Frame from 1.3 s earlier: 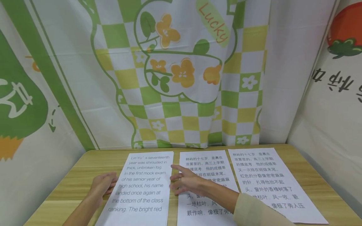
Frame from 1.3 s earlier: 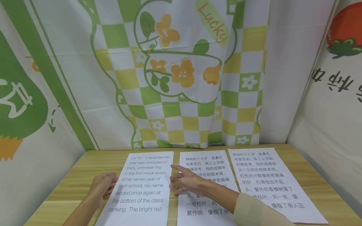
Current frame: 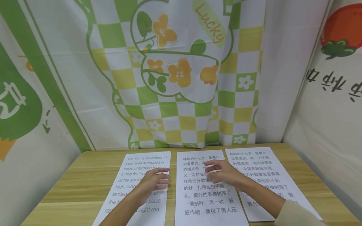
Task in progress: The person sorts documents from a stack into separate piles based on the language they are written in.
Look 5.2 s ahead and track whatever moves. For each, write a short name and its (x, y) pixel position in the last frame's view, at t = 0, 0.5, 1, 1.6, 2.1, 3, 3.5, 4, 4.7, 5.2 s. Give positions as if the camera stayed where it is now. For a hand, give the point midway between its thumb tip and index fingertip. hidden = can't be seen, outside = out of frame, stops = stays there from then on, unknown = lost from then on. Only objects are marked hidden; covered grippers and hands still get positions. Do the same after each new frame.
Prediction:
white sheet with Chinese text: (205, 183) (205, 183) (205, 183) (205, 183) (206, 182) (204, 182) (203, 182) (206, 182) (230, 181) (244, 182)
left hand: (163, 171) (167, 171) (169, 169) (172, 167) (172, 165) (172, 166) (172, 168) (175, 166) (195, 165) (209, 168)
right hand: (200, 168) (220, 163) (225, 163) (224, 163) (224, 162) (222, 164) (222, 167) (225, 166) (245, 162) (257, 162)

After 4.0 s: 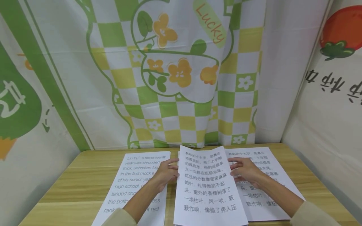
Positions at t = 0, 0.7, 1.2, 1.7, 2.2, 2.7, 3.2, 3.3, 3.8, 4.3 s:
white sheet with Chinese text: (206, 181) (230, 181) (243, 182) (255, 179) (258, 177) (262, 178) (261, 178) (261, 178) stops
left hand: (174, 166) (195, 165) (208, 167) (217, 164) (225, 164) (229, 164) (229, 163) (229, 163) (231, 165) (232, 166)
right hand: (224, 166) (244, 162) (256, 162) (266, 161) (271, 162) (274, 163) (274, 161) stops

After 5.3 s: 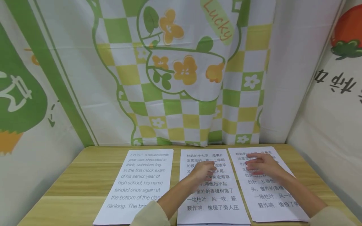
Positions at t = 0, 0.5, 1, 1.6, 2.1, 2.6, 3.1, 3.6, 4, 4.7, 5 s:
left hand: (209, 163) (189, 163) (178, 163) (177, 163) (177, 163) (175, 161) (175, 159) (176, 161) (177, 163) (179, 161) (176, 160)
right hand: (240, 161) (230, 164) (229, 165) (229, 164) (230, 164) (230, 163) (228, 162) (224, 167) (222, 165) (223, 166) (226, 165)

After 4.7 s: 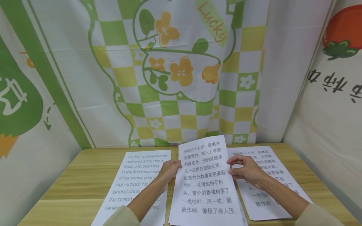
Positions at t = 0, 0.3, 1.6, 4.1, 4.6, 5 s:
white sheet with Chinese text: (205, 177) (208, 178) (225, 179) (264, 178) (266, 179) (266, 180)
left hand: (176, 162) (173, 161) (188, 161) (227, 164) (231, 164) (231, 163)
right hand: (221, 166) (223, 164) (239, 161) (273, 160) (277, 162) (279, 161)

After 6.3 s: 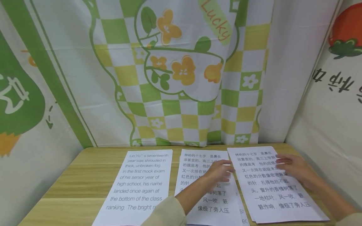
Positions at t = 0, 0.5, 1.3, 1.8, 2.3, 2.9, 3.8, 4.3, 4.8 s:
white sheet with Chinese text: (206, 182) (206, 182) (206, 183) (206, 183) (206, 183) (205, 182) (209, 181) (218, 180) (233, 178)
left hand: (226, 164) (209, 162) (183, 157) (180, 159) (178, 159) (175, 158) (176, 162) (186, 162) (197, 160)
right hand: (269, 159) (242, 162) (226, 165) (227, 164) (227, 164) (225, 164) (225, 165) (233, 162) (247, 162)

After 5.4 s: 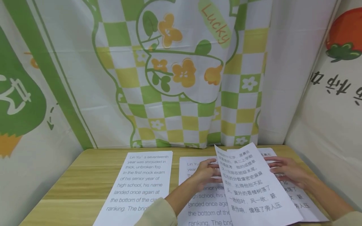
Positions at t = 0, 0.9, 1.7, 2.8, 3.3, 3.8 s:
white sheet with Chinese text: (250, 180) (261, 179) (265, 179) stops
left hand: (212, 165) (226, 166) (229, 166) (232, 169) (231, 167) (224, 166)
right hand: (259, 163) (270, 162) (274, 164) (277, 162) (275, 160) (252, 158)

